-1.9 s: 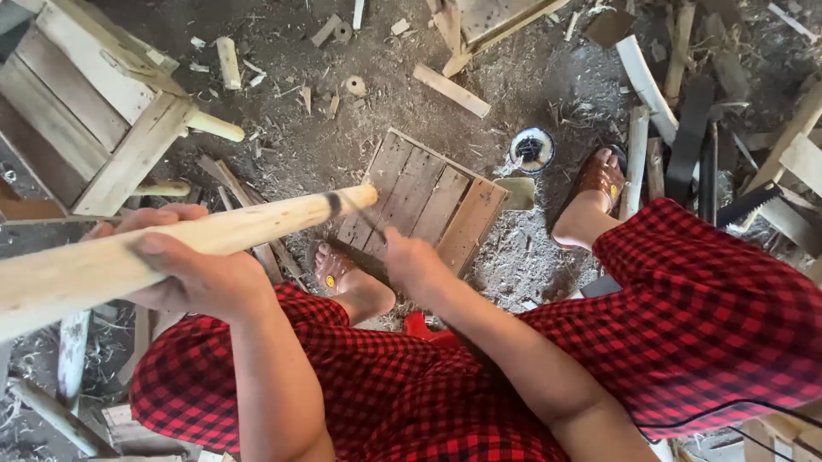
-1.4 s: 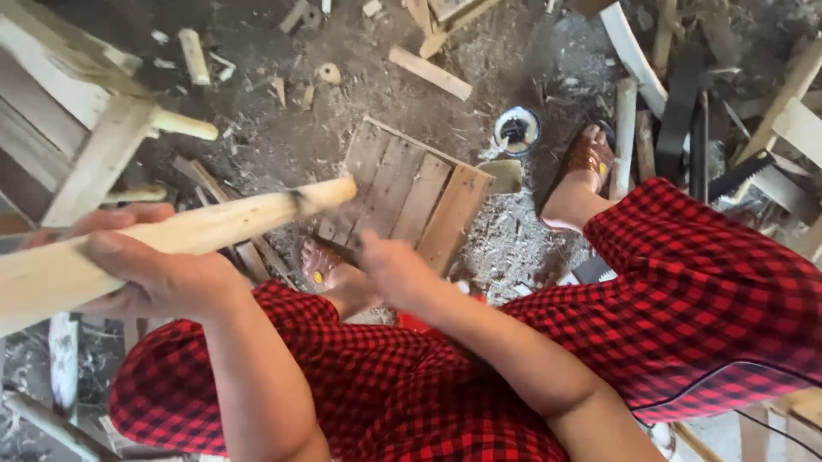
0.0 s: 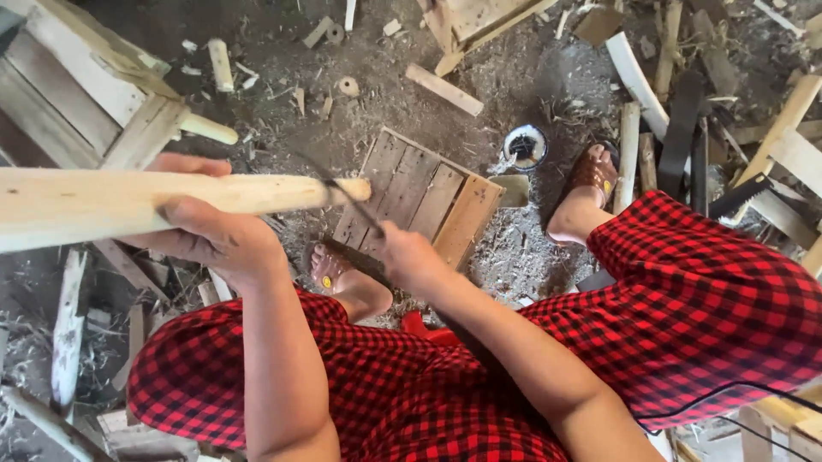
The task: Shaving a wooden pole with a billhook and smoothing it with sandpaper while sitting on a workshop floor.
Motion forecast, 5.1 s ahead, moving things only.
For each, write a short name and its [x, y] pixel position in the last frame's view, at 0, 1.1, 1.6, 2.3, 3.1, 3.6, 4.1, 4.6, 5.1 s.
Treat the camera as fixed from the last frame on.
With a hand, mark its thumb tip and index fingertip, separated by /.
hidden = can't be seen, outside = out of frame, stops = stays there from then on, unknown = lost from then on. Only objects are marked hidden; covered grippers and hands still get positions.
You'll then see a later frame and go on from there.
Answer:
long pale wooden pole: [141, 203] [155, 201] [162, 212] [153, 190] [120, 204] [141, 193] [159, 192] [126, 185] [128, 188]
black long-handled billhook: [405, 261] [412, 260] [423, 259] [426, 258] [417, 268] [415, 271] [409, 268] [410, 271] [407, 276]
left hand: [166, 206]/[72, 212] [213, 179]/[142, 160] [204, 181]/[124, 180] [230, 200]/[173, 165] [209, 186]/[131, 177] [222, 156]/[191, 162] [182, 188]/[158, 148] [183, 198]/[157, 151] [182, 199]/[142, 156]
right hand: [384, 241]/[384, 242] [389, 240]/[385, 242] [401, 233]/[401, 242] [403, 238]/[405, 241] [386, 249]/[379, 247] [387, 254]/[379, 250] [380, 251]/[381, 244] [380, 249]/[384, 247] [380, 228]/[378, 251]

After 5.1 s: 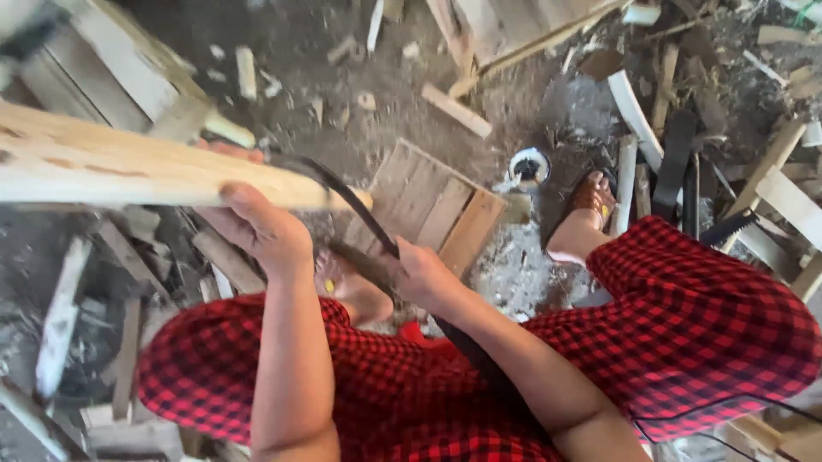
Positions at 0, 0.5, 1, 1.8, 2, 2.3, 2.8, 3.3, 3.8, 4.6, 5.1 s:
long pale wooden pole: [173, 173] [192, 167] [187, 167] [186, 194] [198, 179] [181, 172] [370, 91] [237, 84] [250, 137] [268, 175] [144, 240]
black long-handled billhook: [414, 282] [425, 277] [420, 270] [416, 279] [437, 275] [419, 276] [439, 233] [428, 226] [427, 245] [437, 261] [443, 274]
left hand: [226, 187]/[185, 146] [282, 163]/[244, 147] [244, 171]/[215, 138] [268, 187]/[235, 165] [299, 181]/[264, 156] [305, 166]/[272, 151] [379, 130]/[343, 121] [321, 142]/[296, 130] [295, 162]/[265, 154] [331, 195]/[288, 177] [267, 236]/[279, 189]
right hand: [390, 235]/[387, 257] [399, 252]/[402, 252] [393, 253]/[396, 246] [388, 257]/[386, 252] [412, 247]/[414, 249] [397, 260]/[406, 266] [419, 221]/[416, 219] [407, 207]/[402, 213] [406, 232]/[402, 231] [416, 241]/[409, 240] [414, 248]/[417, 244]

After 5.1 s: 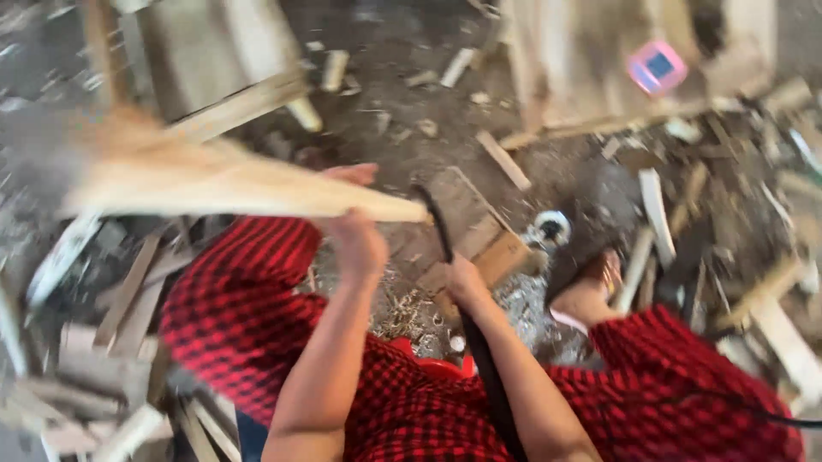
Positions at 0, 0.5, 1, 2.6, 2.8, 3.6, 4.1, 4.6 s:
long pale wooden pole: [244, 184] [324, 199] [330, 203] [328, 107] [504, 129] [431, 201] [541, 88] [458, 179]
black long-handled billhook: [462, 302] [464, 297] [460, 294] [485, 313] [484, 313] [478, 321] [535, 285] [522, 309]
left hand: [352, 215]/[365, 176] [351, 208]/[332, 177] [365, 213]/[337, 177] [338, 92]/[346, 73] [492, 89]/[510, 7] [563, 139]/outside [558, 131]/outside [509, 135]/outside
right hand: [443, 269]/[445, 267] [450, 266]/[450, 266] [443, 268]/[444, 265] [466, 284]/[455, 256] [471, 274]/[475, 255] [462, 277]/[468, 240] [523, 269]/[573, 196] [507, 277]/[530, 202]

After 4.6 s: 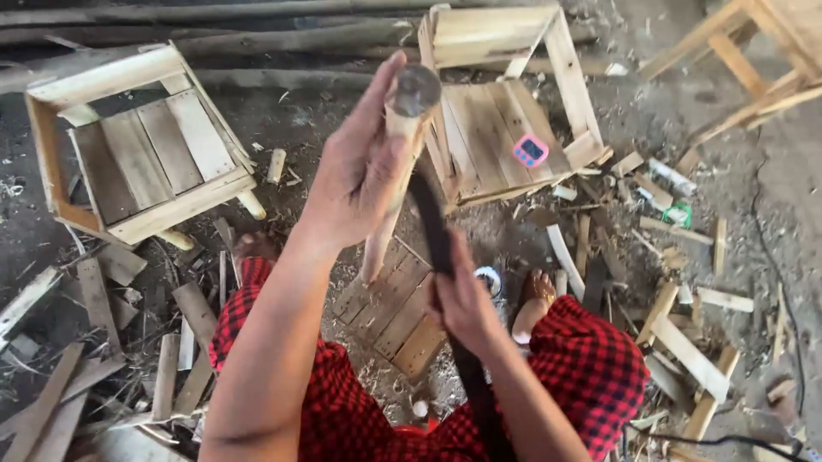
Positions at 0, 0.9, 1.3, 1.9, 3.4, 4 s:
long pale wooden pole: [396, 173] [386, 170] [363, 173] [351, 182] [384, 175] [382, 178]
black long-handled billhook: [452, 302] [443, 314] [421, 343] [419, 347] [440, 310] [433, 325]
left hand: [414, 150]/[399, 65] [431, 155]/[378, 77] [415, 165]/[358, 91] [368, 172]/[346, 110] [387, 168]/[376, 106] [400, 180]/[376, 121]
right hand: [437, 281]/[441, 225] [424, 301]/[440, 243] [395, 312]/[400, 266] [399, 323]/[401, 276] [414, 303]/[415, 248] [410, 306]/[412, 251]

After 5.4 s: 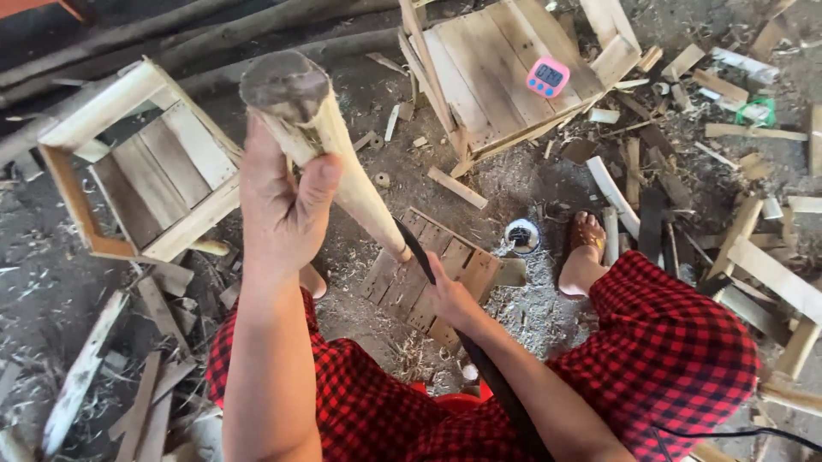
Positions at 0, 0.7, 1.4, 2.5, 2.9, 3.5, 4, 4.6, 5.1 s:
long pale wooden pole: [349, 180] [317, 170] [320, 177] [303, 166] [324, 166] [263, 160] [276, 158] [288, 161] [282, 165]
black long-handled billhook: [450, 312] [431, 308] [435, 317] [431, 292] [430, 311] [433, 295] [429, 295] [434, 295] [436, 301]
left hand: [342, 160]/[326, 106] [354, 161]/[313, 126] [347, 181]/[325, 127] [293, 177]/[252, 126] [313, 159]/[296, 118] [296, 159]/[247, 139] [308, 155]/[261, 137] [332, 151]/[287, 149] [322, 157]/[277, 148]
right hand: [431, 292]/[431, 248] [414, 288]/[411, 253] [415, 297]/[414, 257] [414, 278]/[406, 221] [407, 274]/[398, 269] [416, 282]/[415, 237] [416, 286]/[414, 241] [420, 283]/[418, 241] [424, 281]/[420, 245]

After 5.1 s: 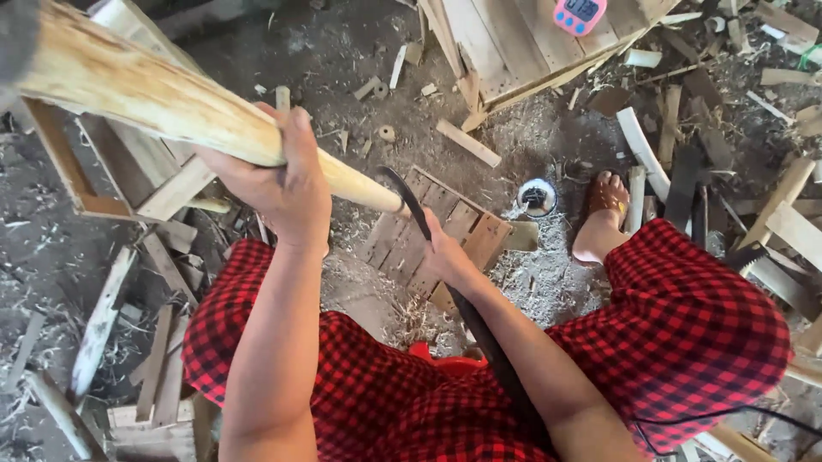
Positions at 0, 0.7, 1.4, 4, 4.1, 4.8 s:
long pale wooden pole: [238, 132] [204, 218] [276, 330] hidden hidden [259, 358]
black long-handled billhook: [443, 269] [453, 284] [435, 312] [465, 289] [455, 295] [424, 312]
left hand: [289, 119]/[227, 111] [253, 205]/[231, 177] [103, 418]/[121, 396] unknown
right hand: [430, 248]/[426, 208] [433, 243]/[425, 237] [417, 280]/[416, 280] [447, 271]/[449, 241] [438, 255]/[435, 257] [414, 288]/[398, 268]

